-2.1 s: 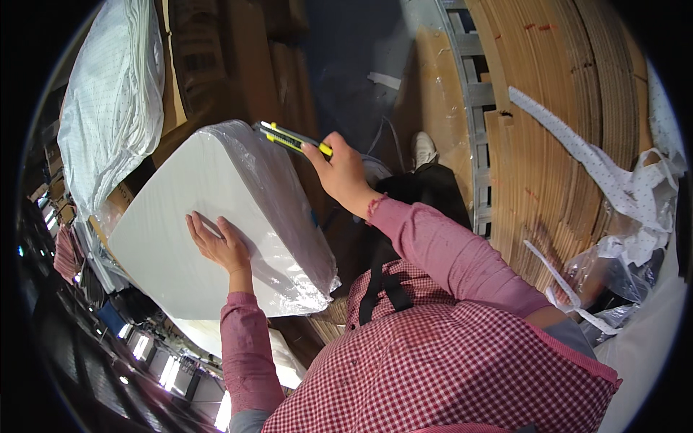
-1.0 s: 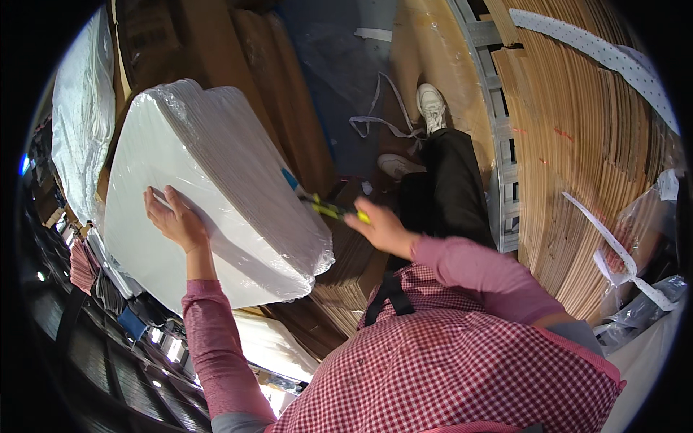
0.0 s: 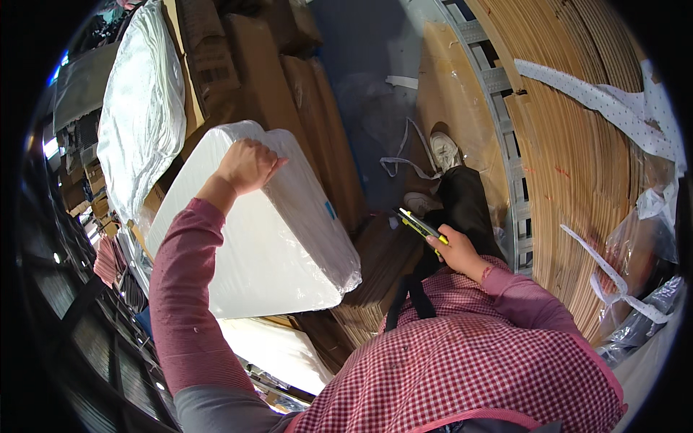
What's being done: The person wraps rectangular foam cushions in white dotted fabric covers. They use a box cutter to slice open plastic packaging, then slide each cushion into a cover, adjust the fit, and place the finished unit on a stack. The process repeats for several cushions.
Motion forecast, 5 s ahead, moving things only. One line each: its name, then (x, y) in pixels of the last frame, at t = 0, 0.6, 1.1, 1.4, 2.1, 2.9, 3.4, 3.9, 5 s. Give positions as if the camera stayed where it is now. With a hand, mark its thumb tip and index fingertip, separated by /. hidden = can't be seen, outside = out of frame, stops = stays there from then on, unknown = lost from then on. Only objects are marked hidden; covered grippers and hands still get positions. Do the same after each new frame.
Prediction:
yellow and black box cutter: (423, 227) (324, 176) (390, 158) (413, 164) (367, 109) (201, 146) (197, 191) (203, 199) (192, 260)
clear plastic wrap: (298, 211) (301, 321) (303, 189) (303, 189) (243, 124) (240, 217) (247, 231) (231, 221) (160, 245)
left hand: (280, 159)/(264, 162) (311, 378)/(301, 382) (339, 326)/(338, 321) (221, 158)/(196, 147) (212, 120)/(220, 127) (228, 246)/(207, 244) (239, 264)/(224, 261) (223, 245)/(210, 248) (405, 402)/(413, 403)
right hand: (430, 239)/(439, 243) (341, 187)/(353, 188) (398, 169)/(404, 169) (421, 177)/(424, 178) (377, 119)/(381, 123) (202, 143)/(214, 140) (198, 185)/(195, 170) (207, 194)/(200, 179) (196, 262)/(198, 246)

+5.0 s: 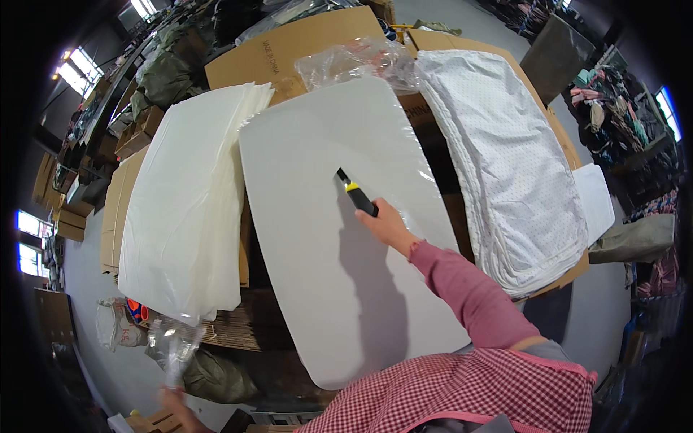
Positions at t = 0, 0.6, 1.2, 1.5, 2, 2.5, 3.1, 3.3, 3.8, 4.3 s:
yellow and black box cutter: (357, 195) (408, 107) (345, 121) (466, 73) (325, 119) (322, 32) (341, 49) (475, 232) (439, 364) (427, 355)
clear plastic wrap: (395, 152) (386, 129) (363, 104) (430, 112) (345, 97) (342, 73) (336, 73) (444, 206) stops
left hand: (172, 390)/(171, 396) (304, 312)/(283, 287) (296, 189)/(286, 175) (293, 189)/(286, 174) (294, 189)/(285, 173) (294, 189)/(284, 173) (295, 186)/(286, 169) (294, 183)/(285, 165) (421, 334)/(439, 302) (426, 341)/(452, 318)
right hand: (360, 214)/(372, 213) (411, 126)/(418, 134) (367, 137)/(370, 127) (475, 90)/(474, 87) (341, 135)/(347, 121) (340, 40)/(341, 34) (330, 80)/(350, 81) (458, 250)/(473, 241) (431, 374)/(430, 372) (424, 357)/(416, 360)

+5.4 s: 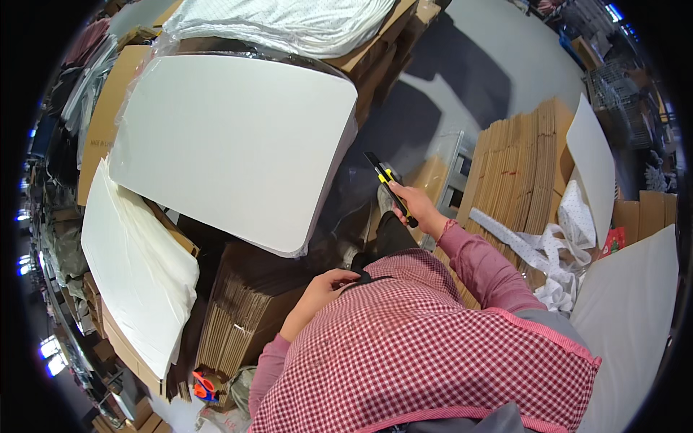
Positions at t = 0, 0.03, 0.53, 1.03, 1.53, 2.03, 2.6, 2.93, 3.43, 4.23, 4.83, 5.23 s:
yellow and black box cutter: (391, 187) (391, 185) (402, 147) (402, 138) (402, 127) (391, 119) (400, 86) (388, 107) hidden hidden hidden hidden
white foam sheet: (130, 271) (130, 271) (130, 271) (130, 271) (130, 271) (130, 271) (130, 271) (130, 271) (130, 271) (130, 271) (186, 265) (242, 179)
left hand: (351, 287)/(353, 275) (354, 286)/(356, 273) (369, 239)/(380, 232) (366, 204)/(366, 203) (369, 187)/(367, 181) (282, 149)/(286, 154) (361, 157)/(352, 158) (356, 149)/(351, 148) (361, 135)/(357, 133) (194, 234)/(196, 239) (219, 199)/(224, 202) (280, 265)/(284, 263)
right hand: (393, 188)/(396, 202) (394, 185)/(396, 199) (406, 172)/(412, 171) (441, 169)/(429, 161) (420, 126)/(407, 123) (396, 145)/(387, 136) (402, 109)/(392, 104) (391, 130)/(390, 116) (407, 152)/(398, 151) (379, 130)/(377, 129) (192, 162)/(208, 172) (308, 100)/(302, 87)

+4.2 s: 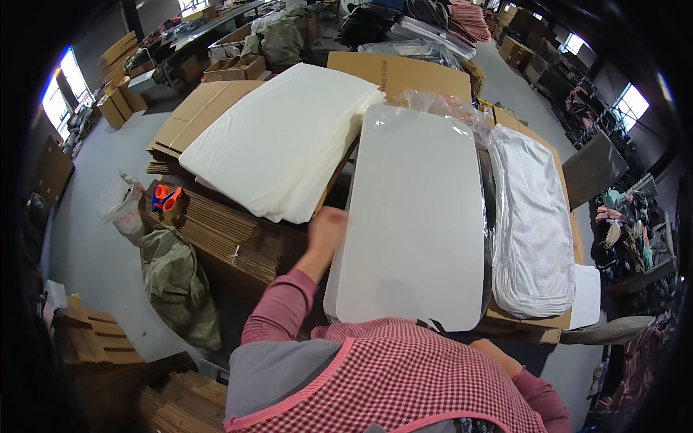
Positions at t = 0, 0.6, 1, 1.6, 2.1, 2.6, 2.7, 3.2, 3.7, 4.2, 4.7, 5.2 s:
white foam sheet: (279, 135) (295, 196) (378, 239) (383, 221) (471, 237) (610, 258) (606, 320) (576, 354) (558, 354) (537, 338) (467, 322) (475, 315)
white dotted fabric cover: (533, 216) (533, 216) (533, 216) (533, 216) (533, 216) (533, 216) (533, 216) (525, 225) (528, 223) (536, 205) (542, 209) (549, 209)
left hand: (344, 226)/(338, 227) (385, 257)/(383, 261) (322, 303)/(323, 305) (305, 283)/(313, 281) (408, 275)/(419, 269) (567, 280)/(568, 282) (567, 338)/(567, 340) (514, 295)/(514, 289) (510, 287)/(508, 283) (540, 245)/(534, 238) (574, 204)/(571, 202) (576, 208)/(566, 215)
right hand: (459, 364)/(457, 359) (414, 231)/(403, 240) (460, 292)/(468, 282) (481, 272)/(484, 274) (592, 247)/(598, 255) unknown

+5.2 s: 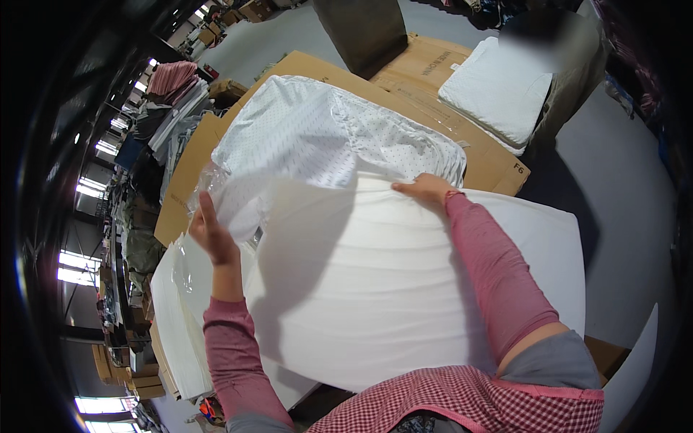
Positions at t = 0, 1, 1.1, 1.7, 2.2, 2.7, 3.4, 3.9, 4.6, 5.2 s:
white foam sheet: (401, 276) (487, 217) (493, 218) (501, 268) (509, 270) (301, 258) (334, 331) hidden hidden (299, 390)
white dotted fabric cover: (298, 141) (286, 147) (295, 139) (383, 188) (299, 260) (140, 88) (183, 233) (276, 339) (256, 346) (249, 351)
left hand: (214, 194)/(219, 221) (346, 103)/(343, 107) (354, 90)/(354, 90) (317, 278)/(339, 265) (364, 317)/(359, 298) (97, 223)/(120, 205) (200, 311)/(206, 295) (292, 389)/(299, 379) (308, 403)/(306, 387) (280, 387)/(280, 380)
right hand: (397, 187)/(420, 192) (427, 95)/(450, 97) (426, 95)/(447, 97) (488, 101)/(479, 101) (457, 71)/(435, 57) outside (386, 140)/(378, 133) (487, 323)/(477, 319) (357, 399)/(337, 376) (337, 395)/(319, 395)

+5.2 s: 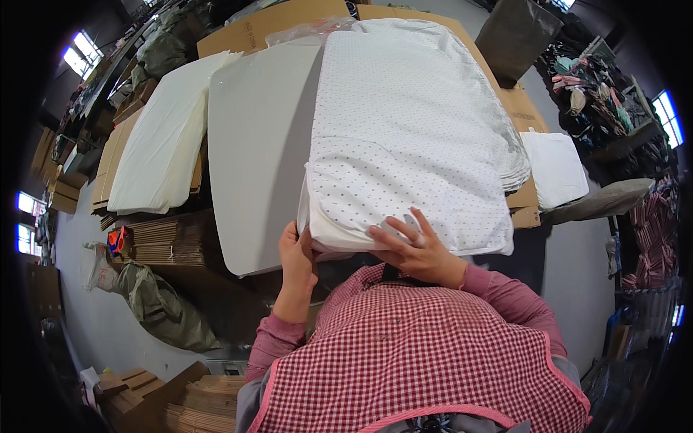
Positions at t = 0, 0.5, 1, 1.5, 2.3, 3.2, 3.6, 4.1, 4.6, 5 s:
white foam sheet: (341, 238) (356, 224) (355, 223) (355, 226) hidden hidden hidden hidden hidden hidden
white dotted fabric cover: (406, 146) (423, 144) (420, 138) (421, 141) (434, 152) (437, 154) (422, 159) (397, 157) (382, 144) (478, 104)
left hand: (313, 225)/(316, 218) (313, 205)/(324, 207) (317, 158)/(323, 165) (292, 220)/(290, 227) (386, 232)/(382, 221) (384, 224)/(391, 233) (305, 205)/(314, 207) (314, 205)/(320, 200) (288, 215)/(299, 204) (384, 174)/(386, 164)
right hand: (384, 261)/(373, 250) (413, 239)/(398, 224) (413, 242)/(397, 233) (398, 227)/(398, 227) (408, 256)/(419, 256) (425, 264)/(429, 261) (501, 243)/(501, 246) (465, 255)/(467, 256) (440, 178)/(434, 176) (519, 188)/(510, 166)

